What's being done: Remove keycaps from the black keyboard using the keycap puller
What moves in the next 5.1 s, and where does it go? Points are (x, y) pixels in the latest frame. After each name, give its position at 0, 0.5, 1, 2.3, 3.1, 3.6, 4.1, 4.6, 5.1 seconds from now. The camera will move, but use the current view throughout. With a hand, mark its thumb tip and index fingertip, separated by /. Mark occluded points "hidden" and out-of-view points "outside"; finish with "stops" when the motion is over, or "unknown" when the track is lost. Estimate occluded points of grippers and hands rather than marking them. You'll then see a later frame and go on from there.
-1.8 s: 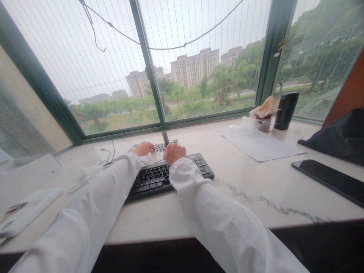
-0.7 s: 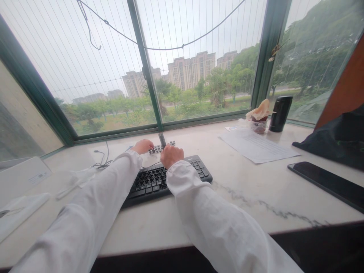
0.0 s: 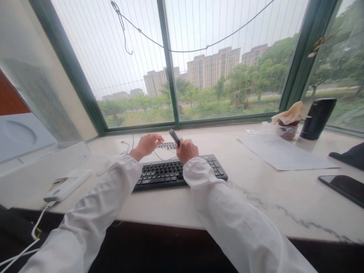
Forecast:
dark gray keycap puller: (175, 138) (175, 146) (168, 149) (161, 151) (149, 155) (159, 152) (161, 152) (151, 154) (152, 153)
left hand: (162, 142)/(163, 142) (151, 171)/(153, 170) (147, 175)/(153, 172) (145, 176)/(153, 173) (146, 175)/(153, 173) stops
right hand: (177, 144)/(180, 145) (175, 148)/(174, 146) (159, 158)/(162, 159) (155, 162)/(157, 162) (147, 166)/(151, 166) (154, 163)/(157, 172) (155, 162)/(156, 171) (148, 166)/(150, 164) (148, 165)/(155, 167)

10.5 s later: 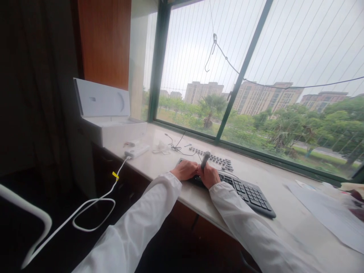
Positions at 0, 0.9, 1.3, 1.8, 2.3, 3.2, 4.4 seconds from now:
dark gray keycap puller: (205, 161) (206, 160) (205, 160) (206, 160) (207, 160) (203, 162) (212, 157)

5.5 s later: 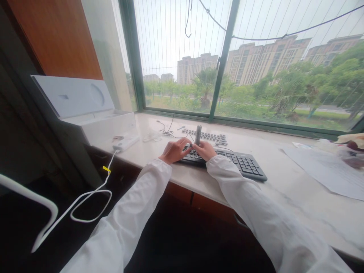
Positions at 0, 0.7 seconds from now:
dark gray keycap puller: (198, 136) (218, 129)
small black keycap: (189, 143) (191, 135)
left hand: (192, 148)/(190, 145) (191, 137)/(191, 135)
right hand: (193, 146)/(193, 149) (216, 138)/(218, 141)

